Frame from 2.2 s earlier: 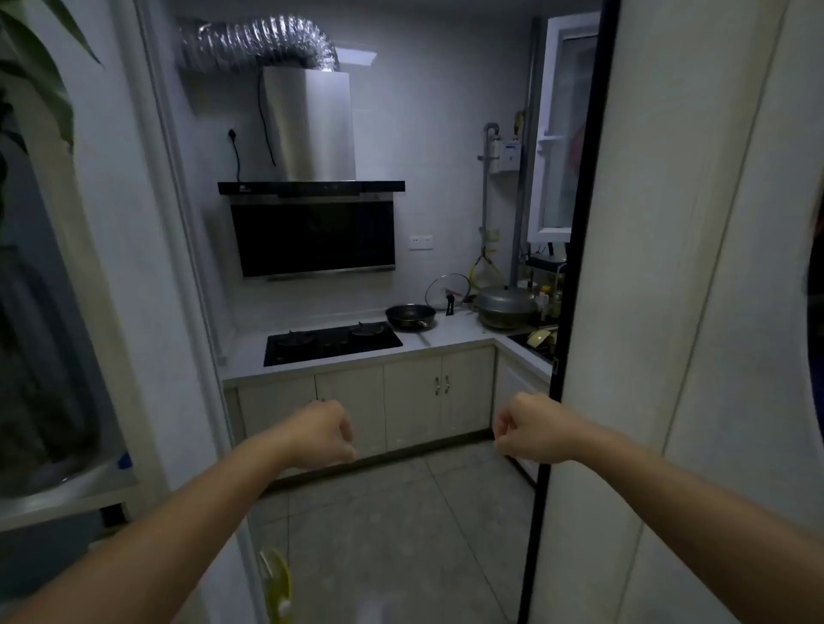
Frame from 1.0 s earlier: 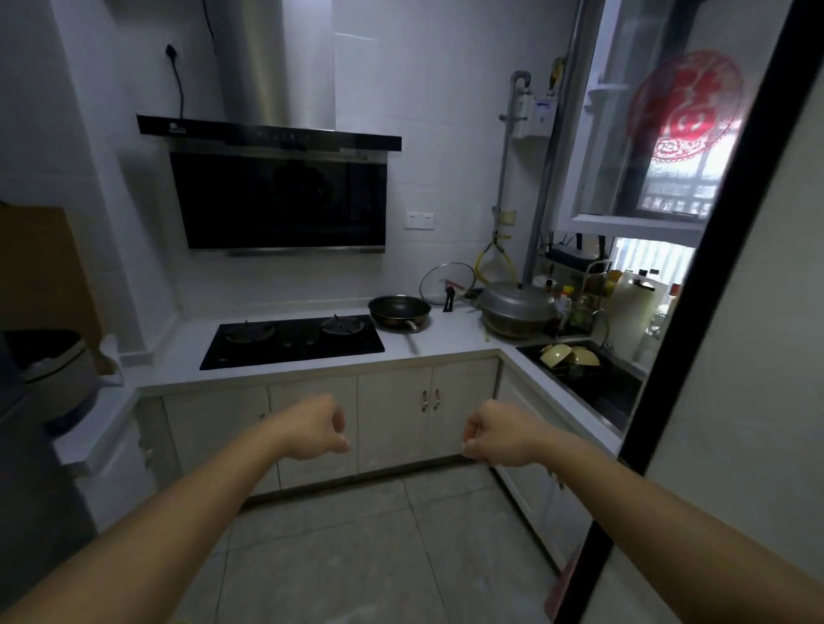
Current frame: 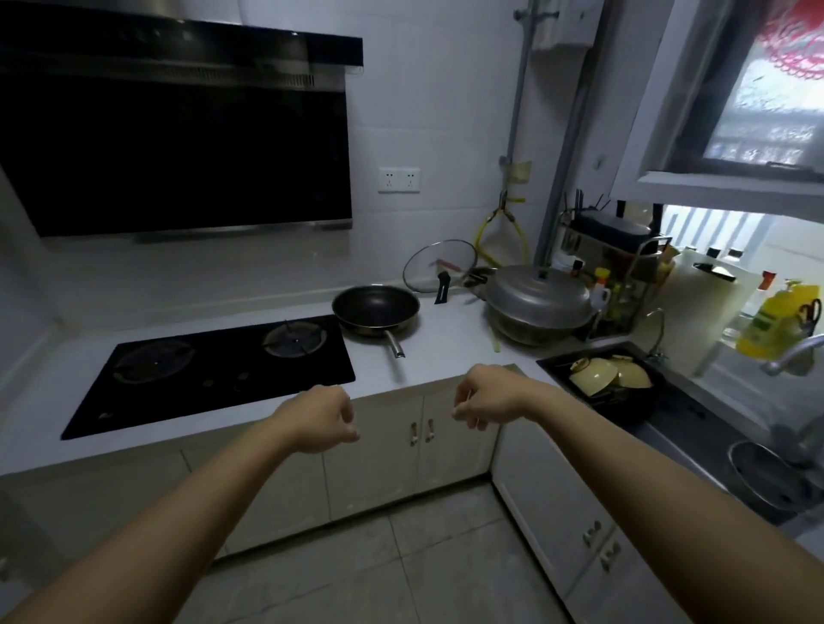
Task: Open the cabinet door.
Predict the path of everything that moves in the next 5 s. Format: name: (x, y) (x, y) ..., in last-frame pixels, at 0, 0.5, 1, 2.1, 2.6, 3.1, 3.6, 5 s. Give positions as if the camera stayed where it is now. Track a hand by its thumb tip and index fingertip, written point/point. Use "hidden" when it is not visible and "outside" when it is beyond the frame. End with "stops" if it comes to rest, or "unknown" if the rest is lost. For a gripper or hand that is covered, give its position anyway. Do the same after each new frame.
white cabinet door: (373, 457) (373, 457) (373, 457) (367, 446) (379, 464) (346, 513) (324, 513) (337, 468)
white cabinet door: (457, 444) (457, 444) (457, 444) (457, 444) (457, 444) (457, 444) (457, 444) (463, 423)
left hand: (362, 429)/(344, 428) (397, 373)/(383, 379) (408, 399)/(401, 406) (418, 437)/(417, 441) (416, 485)/(411, 494) (351, 546)/(357, 556) (325, 561)/(321, 546) (433, 407)/(428, 401)
right hand: (453, 409)/(459, 413) (447, 364)/(453, 368) (439, 388)/(439, 391) (422, 441)/(416, 443) (419, 491)/(424, 494) (361, 543)/(352, 495) (315, 543)/(298, 511) (434, 431)/(433, 435)

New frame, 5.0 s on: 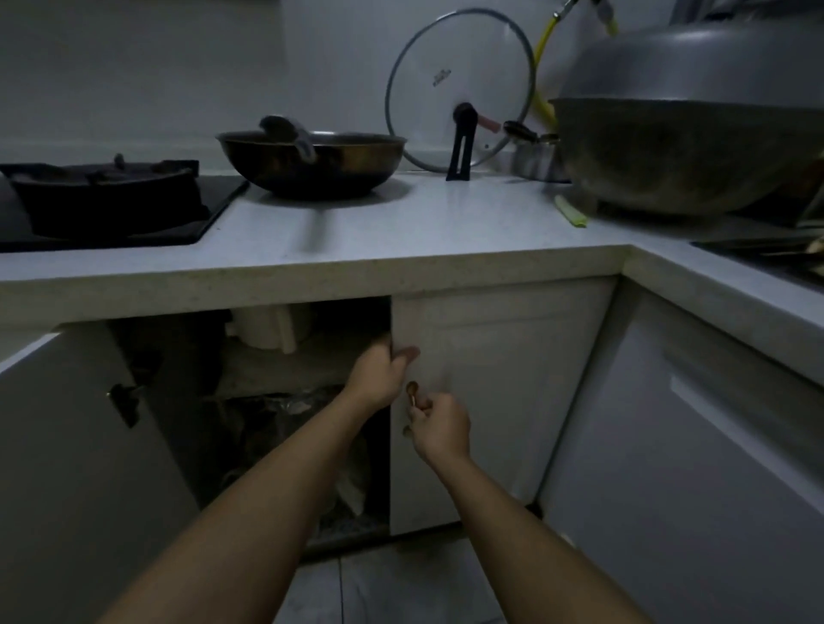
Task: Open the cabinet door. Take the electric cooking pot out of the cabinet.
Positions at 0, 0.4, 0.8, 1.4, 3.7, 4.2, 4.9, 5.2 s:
white cabinet door: (489, 399) (505, 430) (582, 454) (634, 468) (668, 465) stops
white electric cooking pot: (270, 327) (270, 327) (270, 327) (270, 327) (288, 334) (337, 412) (497, 457) (665, 361)
glass lid with white knob: hidden hidden hidden hidden (287, 306) (340, 359) (513, 399) (702, 264)
left hand: (416, 346)/(406, 338) (471, 432)/(472, 416) (668, 539)/(608, 530) outside/(767, 546) (274, 311)/(282, 330) (293, 389)/(293, 450) (458, 406)/(395, 510) (720, 225)/(559, 328)
right hand: (416, 409)/(415, 418) (467, 488)/(464, 491) (585, 613)/(611, 563) (759, 622)/outside (383, 433)/(395, 445) (435, 416)/(429, 426) (614, 402)/(548, 427) outside/(724, 351)

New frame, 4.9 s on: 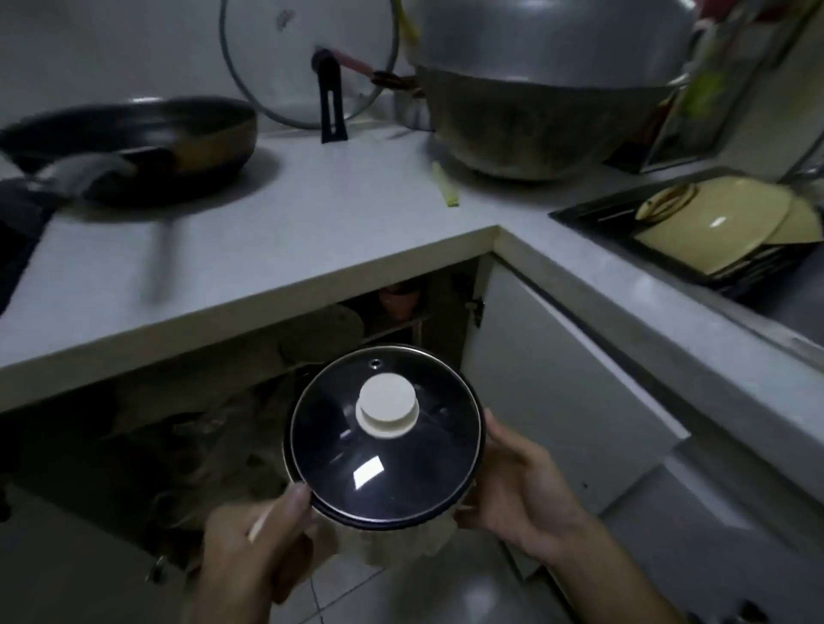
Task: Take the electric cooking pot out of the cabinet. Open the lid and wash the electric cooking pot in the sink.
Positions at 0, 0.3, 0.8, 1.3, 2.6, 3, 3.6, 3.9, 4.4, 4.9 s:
white electric cooking pot: (384, 476) hidden hidden hidden hidden hidden hidden hidden hidden outside
glass lid with white knob: (385, 435) (505, 325) hidden hidden hidden hidden hidden hidden outside outside
left hand: (311, 498)/(288, 567) (433, 445)/(322, 536) unknown
right hand: (471, 416)/(428, 432) (610, 339)/(539, 382) unknown

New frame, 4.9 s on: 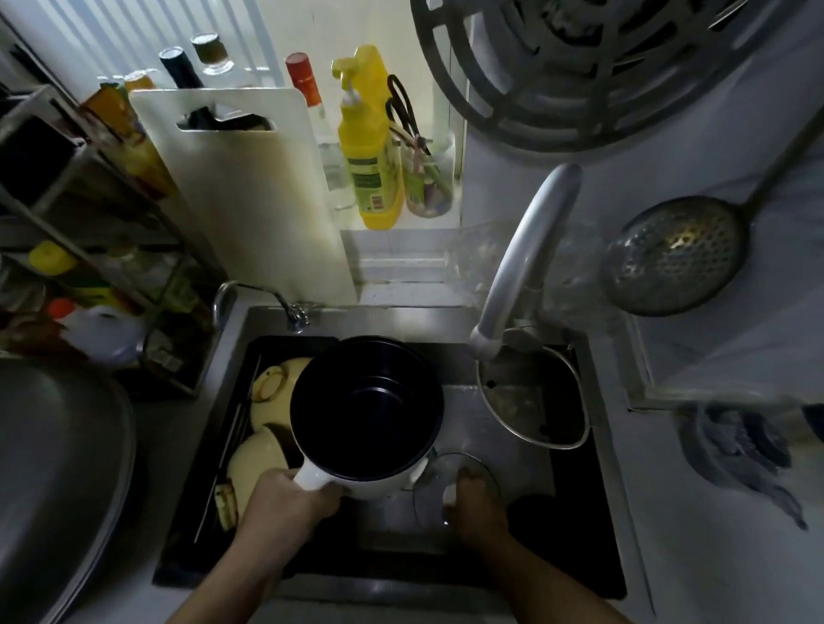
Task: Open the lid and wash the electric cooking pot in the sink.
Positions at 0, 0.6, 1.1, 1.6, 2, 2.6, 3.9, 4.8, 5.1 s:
white electric cooking pot: (367, 418) (376, 422) (437, 415) (439, 410) (439, 411) (426, 415) (403, 425) stops
left hand: (344, 487)/(327, 505) (351, 486)/(341, 499) (406, 472)/(401, 482) (410, 467)/(407, 475) (411, 463)/(407, 476) (402, 471)/(400, 476) (378, 509)/(391, 502) (377, 496)/(375, 506) (384, 496)/(377, 509)
right hand: (449, 502)/(464, 468) (449, 498)/(462, 472) (519, 340)/(499, 332) (534, 366)/(496, 349) (495, 382)/(471, 372) (451, 434)/(452, 433) (454, 382)/(436, 376) (507, 364)/(498, 359) (514, 333)/(506, 325)

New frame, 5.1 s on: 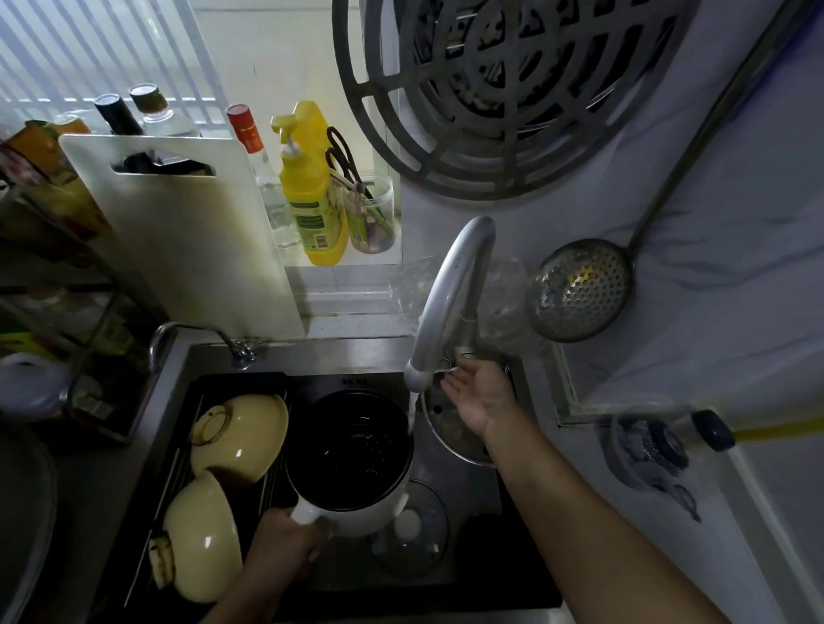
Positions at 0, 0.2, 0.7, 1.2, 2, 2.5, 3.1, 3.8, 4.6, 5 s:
white electric cooking pot: (350, 461) (352, 459) (354, 445) (339, 454) (322, 505) (318, 509) (341, 496) (331, 486) (295, 480) (288, 470)
left hand: (330, 532)/(323, 546) (336, 522)/(322, 544) (347, 502)/(336, 521) (352, 504)/(325, 525) (335, 548)/(320, 521) outside/(307, 599) (329, 553)/(326, 526) (338, 552)/(333, 538) (309, 521)/(293, 506) (276, 555)/(274, 556)
right hand: (451, 361)/(444, 354) (440, 352)/(436, 343) (438, 444)/(435, 432) (438, 510)/(425, 512) (432, 504)/(424, 507) (416, 525)/(419, 525) (409, 537)/(412, 511) (402, 523)/(409, 490) (406, 527)/(412, 535) (437, 500)/(424, 520)

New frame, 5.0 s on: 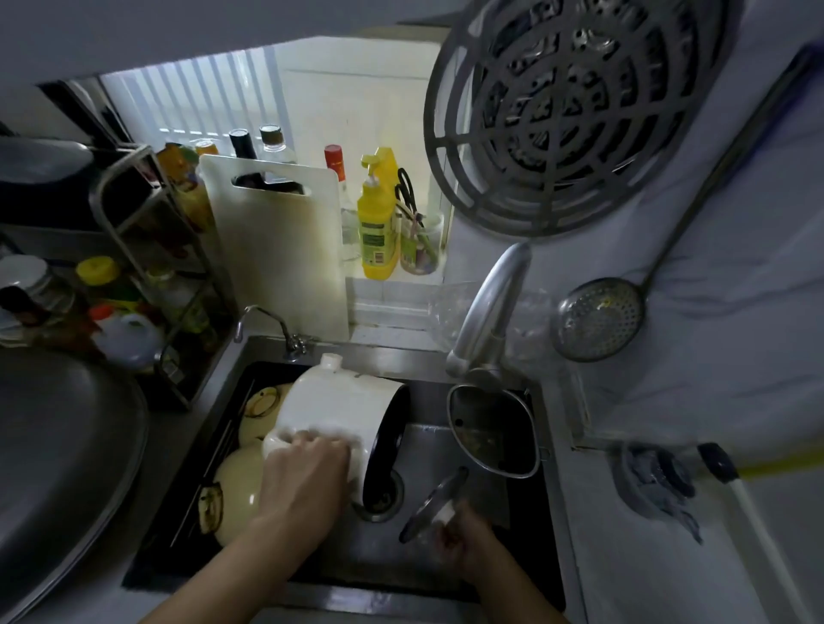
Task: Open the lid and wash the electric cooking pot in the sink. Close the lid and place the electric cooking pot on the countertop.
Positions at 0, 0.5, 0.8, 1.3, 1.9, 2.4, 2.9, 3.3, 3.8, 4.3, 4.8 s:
white electric cooking pot: (341, 428) (346, 448) (349, 463) (386, 468) (350, 536) outside outside hidden hidden hidden hidden
glass lid with white knob: (434, 504) (440, 483) (435, 464) (403, 449) (351, 509) outside outside hidden hidden hidden hidden
left hand: (324, 496)/(324, 495) (356, 483)/(332, 467) (354, 502)/(337, 494) (383, 524)/(362, 537) (361, 594)/outside outside unknown
right hand: (455, 494)/(442, 508) (442, 463)/(451, 480) (441, 444)/(450, 454) (400, 446)/(414, 419) (347, 501)/(344, 463) (185, 568)/(205, 540) outside unknown

